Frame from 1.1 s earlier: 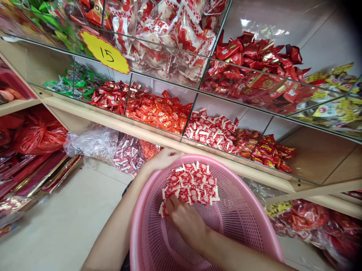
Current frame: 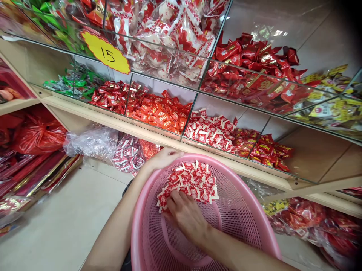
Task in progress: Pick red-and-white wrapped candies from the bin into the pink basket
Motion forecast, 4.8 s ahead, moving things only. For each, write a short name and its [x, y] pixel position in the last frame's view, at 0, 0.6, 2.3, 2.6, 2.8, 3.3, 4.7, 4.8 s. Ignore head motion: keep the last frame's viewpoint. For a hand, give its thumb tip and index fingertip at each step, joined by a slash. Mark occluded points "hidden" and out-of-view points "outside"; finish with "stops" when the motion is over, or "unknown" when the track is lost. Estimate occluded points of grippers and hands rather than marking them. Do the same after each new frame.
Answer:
pink plastic basket: [201, 222] [201, 223] [196, 218] [198, 216] [199, 214] stops
right hand: [166, 212]/[168, 206] [163, 205]/[165, 202] [174, 193]/[175, 175] [219, 134]/[217, 129] [218, 140]/[218, 138] [213, 131]/[218, 133] [201, 133]/[209, 133] [201, 133]/[208, 132]

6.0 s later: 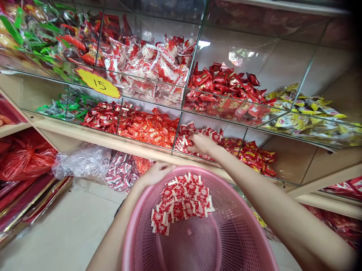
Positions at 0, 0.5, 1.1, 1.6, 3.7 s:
pink plastic basket: [195, 230] [195, 234] [195, 234] [196, 232] [202, 252]
handful of red-and-white candies: [190, 142] [175, 187] [158, 212] [158, 209] hidden
left hand: [176, 167]/[175, 174] [175, 168]/[174, 175] [175, 168]/[172, 176] [176, 168]/[172, 175] [146, 196]/[156, 185]
right hand: [189, 148]/[192, 146] [177, 194]/[180, 191] [161, 219]/[162, 210] [159, 210]/[164, 205] [278, 248]/[260, 231]

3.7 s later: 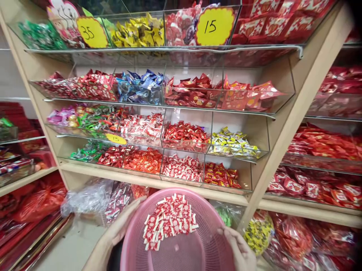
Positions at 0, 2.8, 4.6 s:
pink plastic basket: [176, 241] hidden [175, 226]
right hand: [225, 232]/[222, 228] [184, 174]/[184, 175] [181, 172]/[182, 168]

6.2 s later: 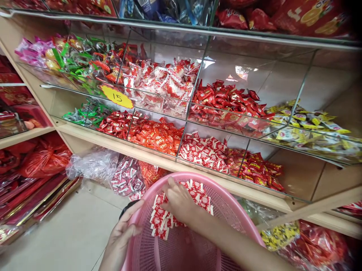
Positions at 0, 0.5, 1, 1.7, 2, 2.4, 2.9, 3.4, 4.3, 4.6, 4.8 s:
left hand: [141, 224]/[141, 202] [140, 223]/[140, 202] [142, 224]/[140, 201] [143, 224]/[140, 201] [136, 222]/[138, 201] [137, 222]/[137, 203] [152, 194]/[156, 186] [173, 188]/[174, 190] [152, 186]/[155, 181] [152, 174]/[159, 173] [162, 170]/[171, 172]
right hand: [163, 204]/[166, 197] [161, 204]/[165, 200] [162, 203]/[165, 196] [159, 255]/[158, 252] [163, 250]/[162, 244] [173, 246]/[169, 243] [195, 186]/[196, 186] [199, 190]/[198, 188] [185, 184]/[187, 185] [197, 167]/[196, 166] [201, 150]/[199, 150]

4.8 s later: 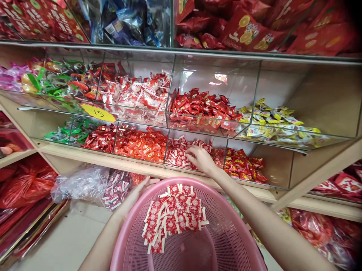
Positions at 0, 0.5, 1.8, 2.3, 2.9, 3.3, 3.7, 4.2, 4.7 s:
pink plastic basket: [185, 239] [181, 229] [183, 234] [183, 238] [185, 239] [185, 241] stops
handful of red-and-white candies: hidden hidden hidden hidden [182, 160] [183, 159] [178, 167] [161, 192] [161, 194]
right hand: [187, 155]/[185, 155] [181, 157]/[177, 152] [179, 164]/[178, 159] [180, 165]/[179, 159] [181, 165]/[179, 160] [181, 163]/[181, 159] [176, 174]/[174, 169] [163, 198]/[158, 192] [166, 196]/[159, 192]

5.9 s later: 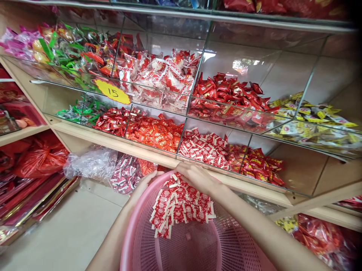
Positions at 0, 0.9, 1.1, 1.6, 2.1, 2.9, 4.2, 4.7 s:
right hand: [180, 175]/[176, 177] [170, 193]/[167, 185] [167, 195]/[167, 193] [166, 194]/[169, 196] [156, 228]/[158, 228] [167, 237]/[159, 230] [161, 236]/[158, 232] [176, 219]/[169, 213]

